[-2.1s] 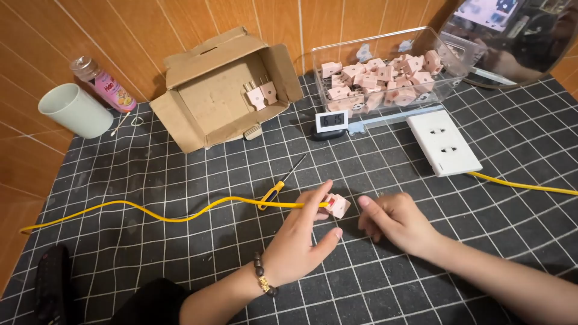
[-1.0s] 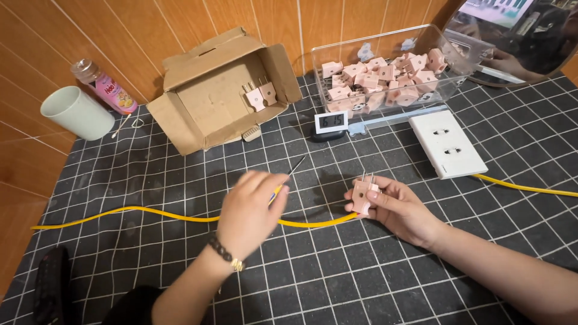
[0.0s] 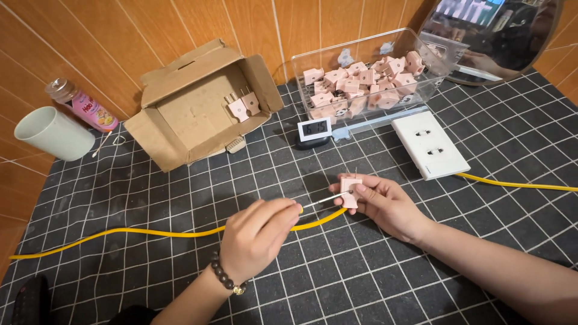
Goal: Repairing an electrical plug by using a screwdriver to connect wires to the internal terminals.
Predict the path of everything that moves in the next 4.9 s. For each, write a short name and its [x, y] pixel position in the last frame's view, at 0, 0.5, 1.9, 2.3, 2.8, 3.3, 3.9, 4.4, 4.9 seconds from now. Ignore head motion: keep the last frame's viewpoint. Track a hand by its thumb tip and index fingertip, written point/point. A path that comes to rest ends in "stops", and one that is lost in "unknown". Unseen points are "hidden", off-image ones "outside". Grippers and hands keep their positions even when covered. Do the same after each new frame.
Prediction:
left hand: [300, 216]/[298, 208] [301, 221]/[305, 211] [295, 216]/[298, 203] [287, 212]/[296, 203] [281, 208]/[289, 197] [299, 218]/[298, 197] [289, 211]/[295, 204] [289, 214]/[296, 206] [296, 216]/[302, 198]
right hand: [356, 187]/[335, 178] [356, 188]/[334, 180] [354, 195]/[342, 182] [355, 196]/[347, 184] [354, 201]/[346, 188] [355, 196]/[348, 184] [354, 197]/[347, 185] [354, 196]/[347, 181] [356, 192]/[344, 178]

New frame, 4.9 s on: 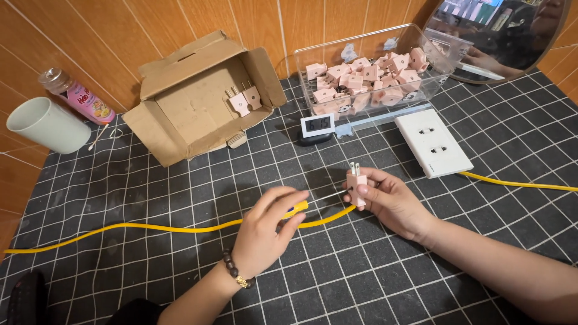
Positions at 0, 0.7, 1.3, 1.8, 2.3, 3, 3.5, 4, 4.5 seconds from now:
left hand: [301, 213]/[307, 195] [298, 216]/[297, 196] [298, 212]/[308, 200] [302, 215]/[303, 202] [295, 209]/[299, 206] [299, 211]/[298, 199] [310, 215]/[311, 206] [306, 210]/[307, 203] [300, 206]/[302, 197]
right hand: [361, 189]/[349, 175] [358, 196]/[345, 175] [360, 193]/[351, 179] [359, 194]/[351, 180] [357, 198]/[350, 179] [357, 190]/[357, 192] [361, 178]/[345, 182] [363, 181]/[342, 176] [361, 180]/[342, 176]

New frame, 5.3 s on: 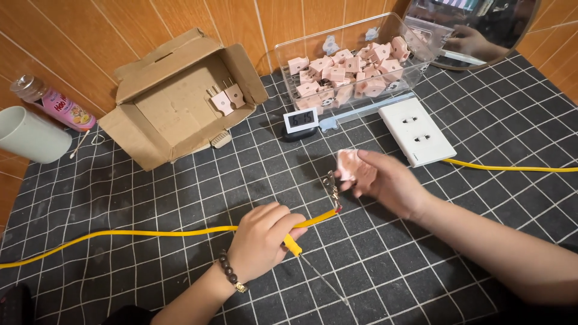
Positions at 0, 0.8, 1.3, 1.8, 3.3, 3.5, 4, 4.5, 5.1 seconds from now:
yellow-handled screwdriver: [296, 250] [299, 248] [298, 254] [293, 203] stops
pink plug housing: [354, 168] [358, 158] [360, 152] stops
metal plug prong: hidden hidden hidden [336, 174] [336, 184] stops
left hand: [306, 228]/[300, 225] [300, 234]/[301, 222] [304, 231]/[304, 228] [290, 210]/[293, 198] [292, 217]/[290, 196] [287, 214]/[290, 198] [295, 220]/[291, 198] [286, 211]/[292, 198] [295, 219]/[292, 196]
right hand: [358, 156]/[336, 163] [347, 176]/[343, 165] [344, 186]/[336, 173] [353, 183]/[349, 180] [345, 189]/[342, 190] [347, 186]/[343, 187] stops

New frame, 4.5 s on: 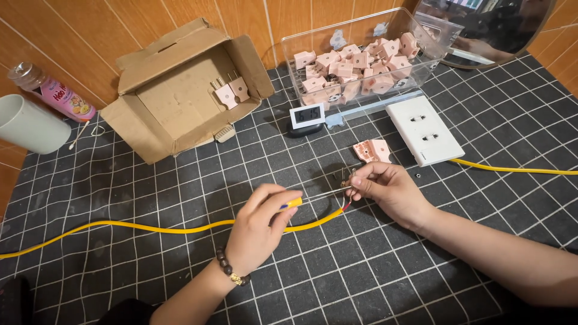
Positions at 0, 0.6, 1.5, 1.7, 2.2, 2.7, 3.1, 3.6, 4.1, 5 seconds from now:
yellow-handled screwdriver: [298, 200] [298, 202] [302, 199] [298, 197] [302, 201] [303, 202] [312, 237] [317, 240] [302, 214] [301, 206]
pink plug housing: [372, 152] [372, 152] [372, 152] [372, 152] [372, 152] [368, 145] [367, 138] [376, 137] stops
metal plug prong: [351, 179] [352, 179] [355, 175] [352, 173] [357, 164] [358, 159] stops
metal plug prong: [343, 181] [345, 184] [346, 182] [343, 184] [343, 184] [343, 184] [342, 184] [345, 175] [355, 178] [352, 186]
left hand: [293, 208]/[300, 195] [302, 216]/[300, 193] [298, 209]/[303, 194] [292, 204]/[298, 190] [297, 208]/[299, 193] [298, 209]/[298, 194] [305, 235]/[307, 220] [314, 231]/[307, 228] [302, 225]/[300, 196] [294, 212]/[301, 198]
right hand: [355, 183]/[350, 182] [354, 183]/[351, 182] [356, 180]/[356, 176] [364, 169]/[368, 165] [360, 170]/[354, 162] [378, 154]/[368, 149] [381, 156]/[367, 136] [364, 169]/[352, 173] [359, 181]/[350, 181] [353, 192]/[348, 191]

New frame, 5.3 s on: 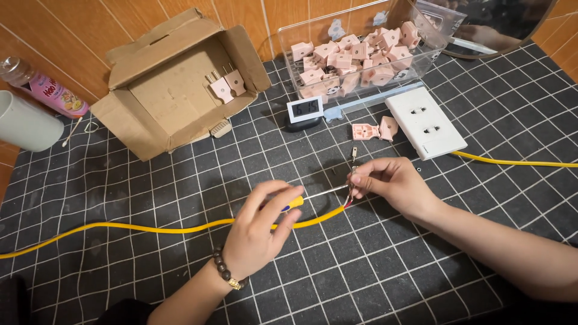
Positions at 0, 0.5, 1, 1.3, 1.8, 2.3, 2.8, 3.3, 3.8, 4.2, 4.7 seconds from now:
yellow-handled screwdriver: [299, 200] [297, 201] [295, 205] [295, 206] [296, 204] [295, 198] [303, 249] [303, 247] [265, 198] [297, 260] [300, 261]
yellow electrical cable: [160, 230] [159, 230] [160, 230] [160, 231] [160, 230] [159, 231] [159, 230] [155, 241] [132, 212] stops
metal plug prong: [352, 178] [352, 178] [351, 180] [351, 180] [351, 179] [352, 176] [356, 171] [367, 156] [370, 154] [340, 208] [327, 226]
left hand: [296, 210]/[301, 190] [293, 209]/[295, 187] [285, 204]/[291, 193] [287, 205]/[294, 194] [287, 206]/[291, 191] [289, 203]/[289, 187] [315, 238]/[306, 222] [305, 214]/[296, 219] [248, 188]/[241, 189] [317, 232]/[323, 207] [314, 227]/[318, 222]
right hand: [353, 181]/[349, 182] [354, 183]/[347, 182] [354, 183]/[347, 183] [353, 185]/[348, 182] [353, 184]/[348, 182] [353, 182]/[349, 180] [353, 177]/[351, 177] [366, 161]/[361, 161] [367, 154]/[363, 154] [347, 214]/[339, 210] [339, 234]/[329, 222]

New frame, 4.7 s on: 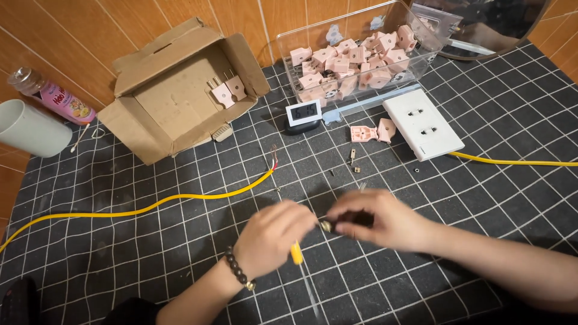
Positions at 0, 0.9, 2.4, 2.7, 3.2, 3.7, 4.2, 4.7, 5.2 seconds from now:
yellow-handled screwdriver: [298, 260] [304, 235] [298, 258] [307, 247] [314, 192] [291, 203] [299, 217] [298, 211] [289, 206]
metal plug prong: [325, 226] [312, 208] hidden [343, 195] [342, 190] [343, 205] [338, 215] [350, 183] [357, 175]
left hand: [312, 226]/[316, 221] [283, 219]/[304, 207] [282, 237]/[302, 215] [287, 230]/[301, 220] [325, 203]/[322, 192] [316, 208]/[302, 184] [308, 213]/[309, 206] [305, 211]/[305, 205] [314, 206]/[313, 197]
right hand: [337, 233]/[327, 221] [335, 232]/[315, 202] [343, 211]/[338, 204] [348, 191]/[345, 192] [347, 192]/[340, 179] [341, 212]/[338, 202] [344, 217]/[337, 215] [349, 193]/[347, 188] [356, 180]/[353, 177]

